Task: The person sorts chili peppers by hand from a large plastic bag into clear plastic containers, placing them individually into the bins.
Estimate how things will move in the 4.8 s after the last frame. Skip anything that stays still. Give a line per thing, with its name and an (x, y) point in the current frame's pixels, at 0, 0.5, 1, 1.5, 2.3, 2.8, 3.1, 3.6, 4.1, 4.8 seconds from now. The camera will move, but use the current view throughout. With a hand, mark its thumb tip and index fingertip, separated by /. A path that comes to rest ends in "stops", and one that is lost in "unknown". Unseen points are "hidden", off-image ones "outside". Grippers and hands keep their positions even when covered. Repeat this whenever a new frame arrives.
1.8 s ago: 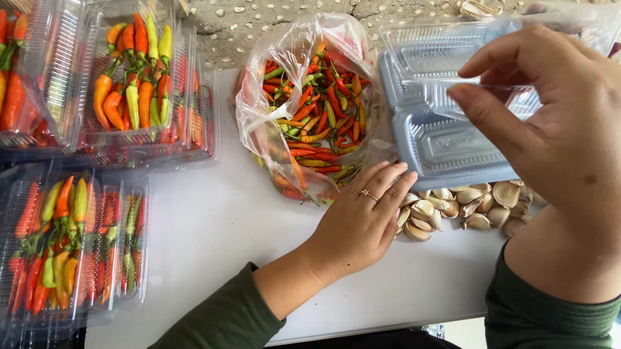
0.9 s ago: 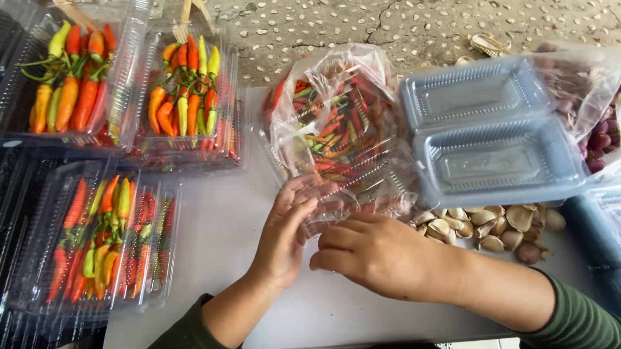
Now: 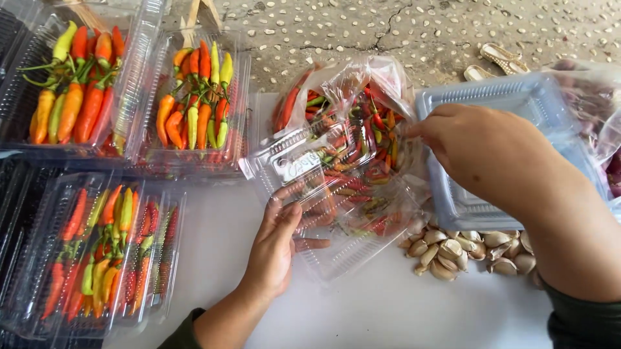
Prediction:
stack of empty bluish plastic containers: (505, 150) (505, 150) (505, 150) (505, 150) (505, 150) (503, 150) (494, 155) (553, 163) (553, 167) (474, 162)
plastic bag of chili peppers: (347, 141) (347, 141) (347, 141) (347, 141) (347, 141) (347, 141) (347, 140) (364, 142) (366, 143) (342, 136)
red chili pepper: hidden hidden (376, 100) (336, 225) (328, 221) stops
left hand: (296, 205)/(301, 187) (297, 210)/(303, 188) (296, 209)/(301, 190) (298, 207)/(304, 186) (319, 227)/(308, 193) (317, 226)/(308, 193) stops
right hand: (442, 140)/(402, 130) (378, 120)/(397, 121) (384, 110)/(387, 109) (358, 211)/(352, 209) (348, 208)/(347, 198) (481, 109)/(495, 70) (412, 144)/(407, 141) (463, 147)/(465, 143) (464, 153)/(462, 124) (384, 130)/(365, 110)

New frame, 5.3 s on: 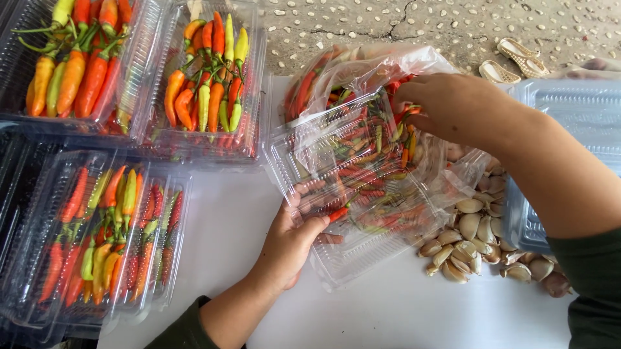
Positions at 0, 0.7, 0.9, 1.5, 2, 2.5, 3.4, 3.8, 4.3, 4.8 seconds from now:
curved red chili pepper: (396, 97) (351, 220) (335, 225) (344, 225) (351, 228) (346, 223) stops
orange chili pepper: hidden (377, 213) (363, 219) (356, 220) (362, 250) (364, 250) (360, 254) (363, 249) (367, 250) (338, 235)
right hand: (414, 121)/(396, 105) (363, 220)/(355, 206) (352, 225)/(346, 213) (373, 223)/(360, 213) (378, 238)/(367, 223) (364, 219)/(364, 210) (351, 225)/(359, 215) (392, 236)/(389, 225) (396, 247)/(392, 251) (364, 224)/(360, 220)

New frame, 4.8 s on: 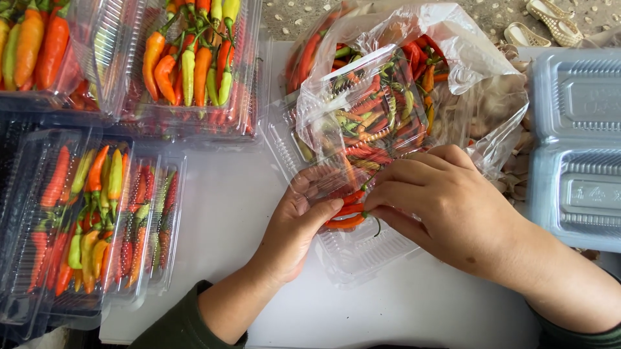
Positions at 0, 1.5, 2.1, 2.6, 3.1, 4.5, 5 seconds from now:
plastic bag of chili peppers: (405, 94) (405, 94) (396, 105) (389, 99) (390, 99) (400, 91) (400, 91)
pair of red chili peppers: hidden hidden hidden hidden hidden (467, 75) (392, 212)
right hand: (373, 212)/(369, 207) (477, 161)/(462, 143) (468, 77)/(403, 39) (412, 58)/(421, 59) (415, 61)/(436, 71) (449, 94)/(446, 63) (377, 230)/(363, 201)

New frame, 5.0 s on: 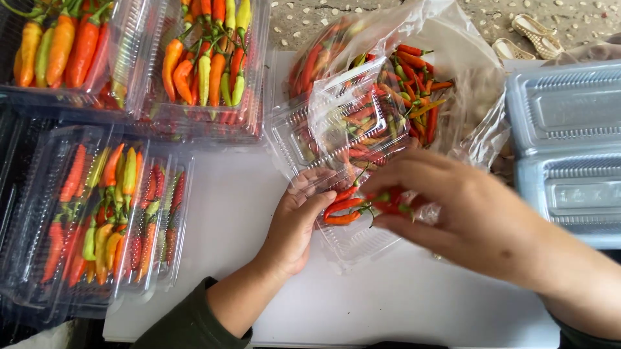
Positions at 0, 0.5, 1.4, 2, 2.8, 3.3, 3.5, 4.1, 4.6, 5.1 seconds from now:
pair of red chili peppers: (390, 204) (361, 226) (352, 229) (372, 220) (360, 232) (360, 230) (364, 230) (358, 228) stops
left hand: (331, 194)/(332, 174) (330, 193)/(329, 175) (329, 194)/(331, 176) (328, 194)/(329, 171) (330, 193)/(332, 176) (332, 195)/(336, 176) (334, 195)/(340, 178) (332, 192)/(343, 181) (328, 191)/(338, 182) (326, 191)/(334, 177)
right hand: (377, 220)/(363, 195) (355, 238)/(345, 227) (369, 222)/(363, 221) (398, 212)/(398, 205) (385, 236)/(388, 228) (395, 227)/(390, 225) (398, 224)/(389, 218) (391, 226)/(390, 223) (469, 148)/(461, 140) (448, 105)/(421, 87)

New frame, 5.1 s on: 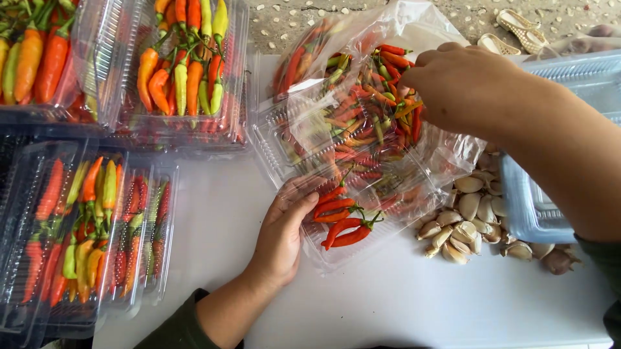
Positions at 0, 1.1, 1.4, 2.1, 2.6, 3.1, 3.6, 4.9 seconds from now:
small yellow-orange chili pepper: (408, 109) (406, 173) (376, 192) (374, 195) (380, 200) (379, 201) (376, 204) (388, 184)
orange-red chili pepper: hidden (409, 161) (377, 177) (383, 177) (403, 161) (380, 174) stops
right hand: (433, 105)/(406, 87) (415, 183)/(399, 162) (404, 177)/(389, 171) (398, 180)/(403, 171) (426, 163)/(438, 158) (400, 172)/(405, 168) (388, 204)/(384, 201) (432, 119)/(443, 105)

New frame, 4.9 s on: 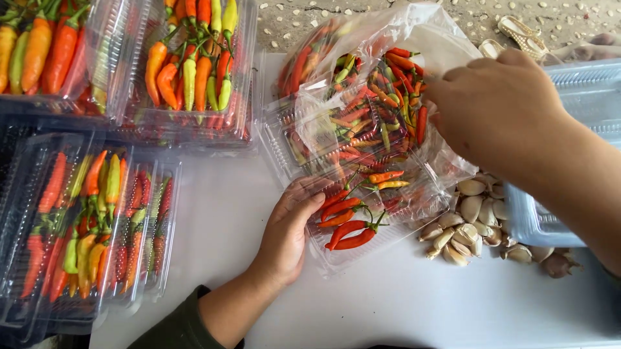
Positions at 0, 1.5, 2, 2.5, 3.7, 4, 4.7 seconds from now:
orange-red chili pepper: (385, 176) (373, 177) (372, 177) (376, 177) (383, 175) stops
yellow-green chili pepper: hidden hidden (382, 204) (385, 193) stops
slender red chili pepper: hidden (406, 67) (406, 67) (406, 67) (406, 67) (407, 61) (418, 180)
right hand: (438, 121)/(449, 107) (383, 202)/(397, 193) (398, 191)/(373, 190) (398, 201)/(398, 184) (462, 98)/(423, 88) (437, 87)/(394, 71) (411, 188)/(424, 180)

